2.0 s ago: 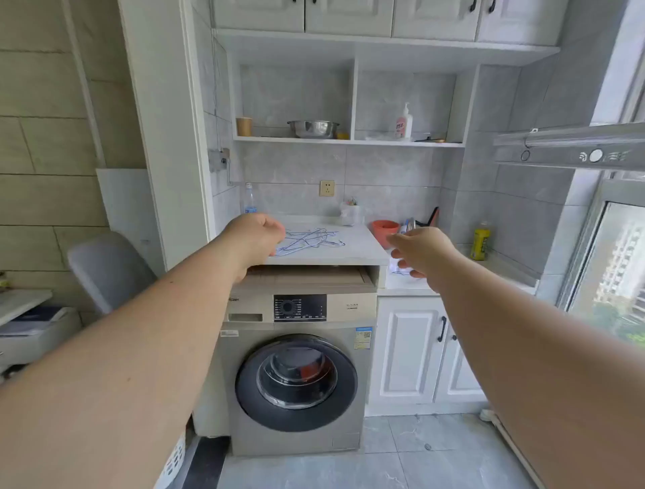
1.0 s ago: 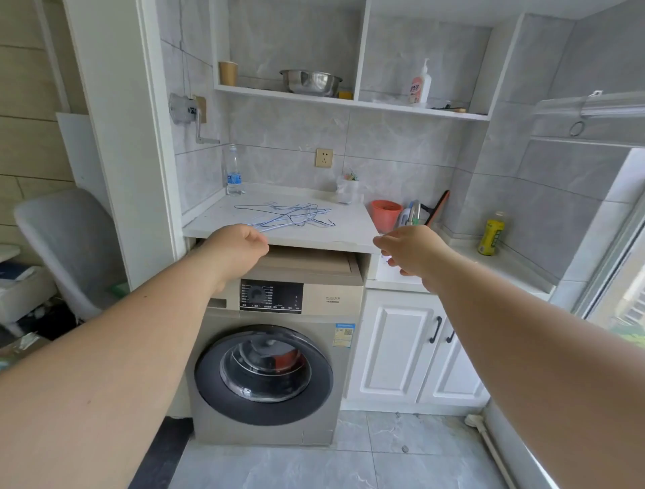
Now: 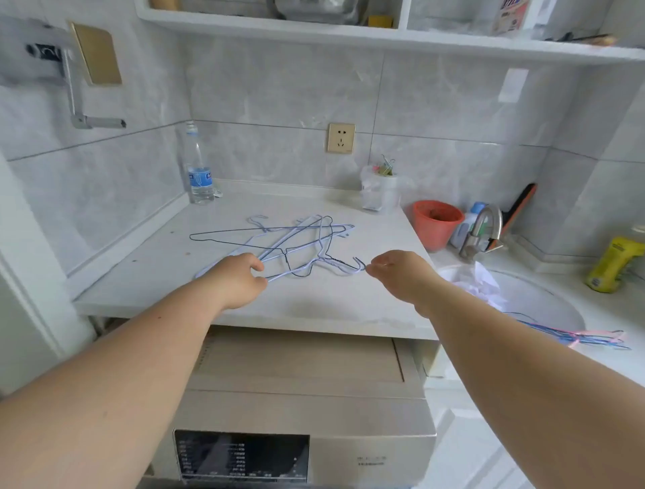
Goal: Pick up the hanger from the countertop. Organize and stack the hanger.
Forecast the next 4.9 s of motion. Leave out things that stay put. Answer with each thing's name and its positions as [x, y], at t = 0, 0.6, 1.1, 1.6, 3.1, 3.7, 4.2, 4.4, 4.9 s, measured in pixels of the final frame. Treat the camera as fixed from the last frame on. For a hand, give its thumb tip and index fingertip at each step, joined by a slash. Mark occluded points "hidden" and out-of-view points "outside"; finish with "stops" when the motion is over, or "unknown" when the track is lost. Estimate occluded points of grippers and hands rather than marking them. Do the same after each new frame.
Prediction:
bunch of light and dark blue hangers: [287, 247] [287, 247] [287, 247] [296, 233] [293, 230] [304, 235] [297, 231] [293, 226] [250, 231]
left hand: [263, 276]/[261, 265] [259, 255]/[262, 233] [248, 225]/[264, 225] [273, 192]/[274, 199] [281, 220]/[283, 217] [293, 210]/[300, 214] [301, 210]/[298, 197] [283, 205]/[286, 179] [256, 188]/[261, 203]
right hand: [370, 265]/[371, 264] [337, 265]/[338, 252] [350, 237]/[352, 241] [353, 218]/[354, 225] [343, 180]/[326, 168] [330, 146]/[324, 132] [322, 146]/[307, 141] [305, 141]/[291, 135] [248, 162]/[240, 147]

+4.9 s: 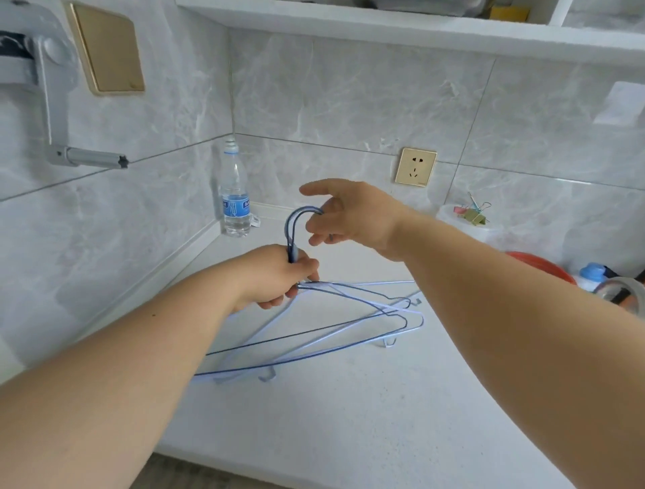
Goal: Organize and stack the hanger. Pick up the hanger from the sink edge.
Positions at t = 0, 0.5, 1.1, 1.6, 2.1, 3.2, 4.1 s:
bunch of light and dark blue hangers: [300, 323] [278, 328] [303, 329] [353, 327] [381, 347] [611, 413] outside
pair of thin blue and black wire hangers: outside outside outside outside outside outside [644, 462]
left hand: [316, 258]/[320, 280] [287, 267]/[282, 289] [314, 270]/[306, 287] [378, 273]/[365, 263] [399, 286]/[383, 312] outside outside
right hand: [309, 224]/[298, 196] [333, 285]/[327, 264] [345, 255]/[338, 261] [388, 287]/[385, 282] [444, 311]/[427, 301] outside outside

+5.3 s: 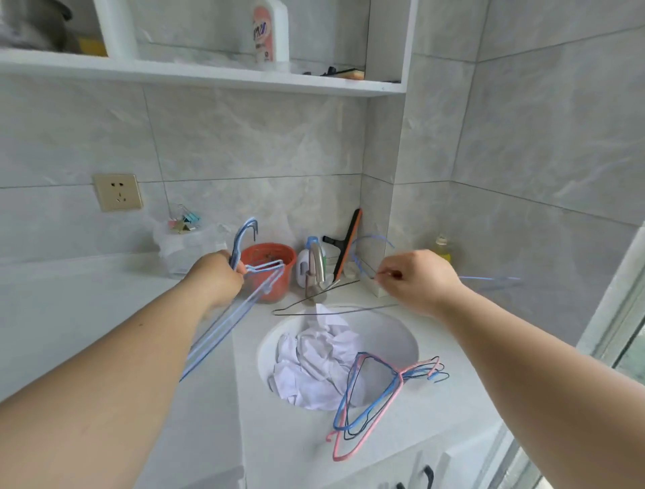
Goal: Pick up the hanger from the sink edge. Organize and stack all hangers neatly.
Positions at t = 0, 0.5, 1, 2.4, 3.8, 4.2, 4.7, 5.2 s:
bunch of light and dark blue hangers: [230, 308] [268, 356] [277, 363] [263, 333] outside outside outside outside
pair of thin blue and black wire hangers: [378, 292] [302, 336] [293, 350] [266, 334] outside outside outside outside
bunch of pink, blue and black hangers: [373, 398] [373, 398] [373, 398] [458, 338] outside outside outside outside
left hand: [239, 272]/[244, 275] [299, 290]/[310, 295] [320, 287]/[326, 287] [292, 260]/[297, 261] outside outside outside outside
right hand: [384, 272]/[384, 282] [314, 288]/[317, 296] [318, 285]/[328, 276] [478, 313]/[463, 310] [22, 355]/[7, 340] [28, 347]/[21, 354] [1, 361]/outside outside

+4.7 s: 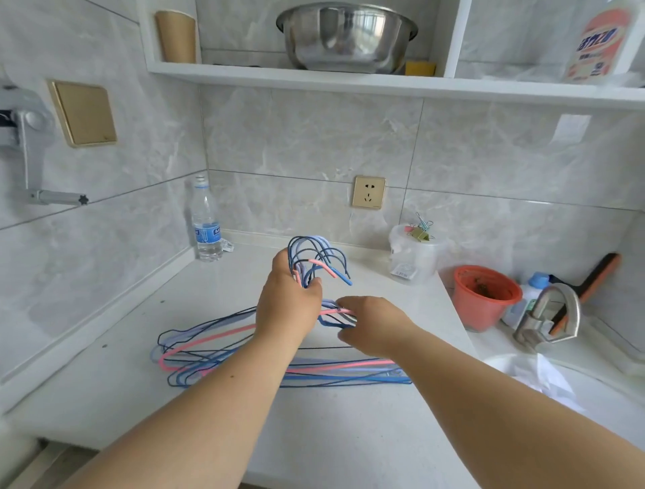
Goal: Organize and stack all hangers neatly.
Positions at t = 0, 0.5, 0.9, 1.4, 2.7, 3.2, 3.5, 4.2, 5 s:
bunch of light and dark blue hangers: [282, 348] [296, 355] [299, 356] [304, 341] [291, 332] [285, 345] [272, 345] [293, 309] [309, 251]
pair of thin blue and black wire hangers: [286, 351] [299, 359] [302, 362] [307, 346] [292, 336] [285, 349] [272, 349] [293, 313] [309, 253]
bunch of pink, blue and black hangers: [297, 351] [308, 359] [312, 365] [309, 346] [295, 339] [287, 350] [272, 350] [292, 317] [308, 256]
left hand: [313, 275]/[297, 252] [309, 282]/[300, 264] [327, 289]/[300, 260] [304, 257]/[326, 241] [290, 240]/[312, 226] [284, 252]/[304, 234] [277, 257]/[286, 227] [245, 303]/[243, 300] [275, 241]/[277, 238]
right hand: [345, 327]/[334, 308] [347, 327]/[339, 302] [342, 331]/[334, 302] [363, 314]/[363, 294] [395, 349]/[387, 336] [323, 347]/[336, 290] [335, 325]/[330, 327] [345, 301]/[340, 302] [344, 245]/[342, 249]

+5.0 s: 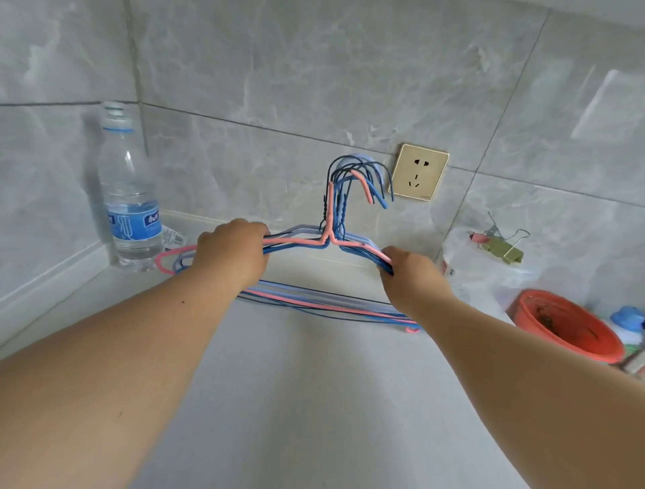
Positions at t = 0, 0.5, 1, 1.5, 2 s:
bunch of light and dark blue hangers: [324, 268] [327, 232] [317, 232] stops
pair of thin blue and black wire hangers: [324, 272] [326, 236] [317, 236] stops
bunch of pink, blue and black hangers: [322, 277] [325, 240] [315, 241] stops
left hand: [264, 245]/[266, 239] [270, 211]/[274, 207] [266, 225]/[262, 204] [272, 230]/[254, 186] [275, 235]/[255, 186]
right hand: [384, 261]/[382, 268] [371, 229]/[375, 238] [362, 233]/[363, 233] [347, 250]/[367, 204] [346, 253]/[371, 194]

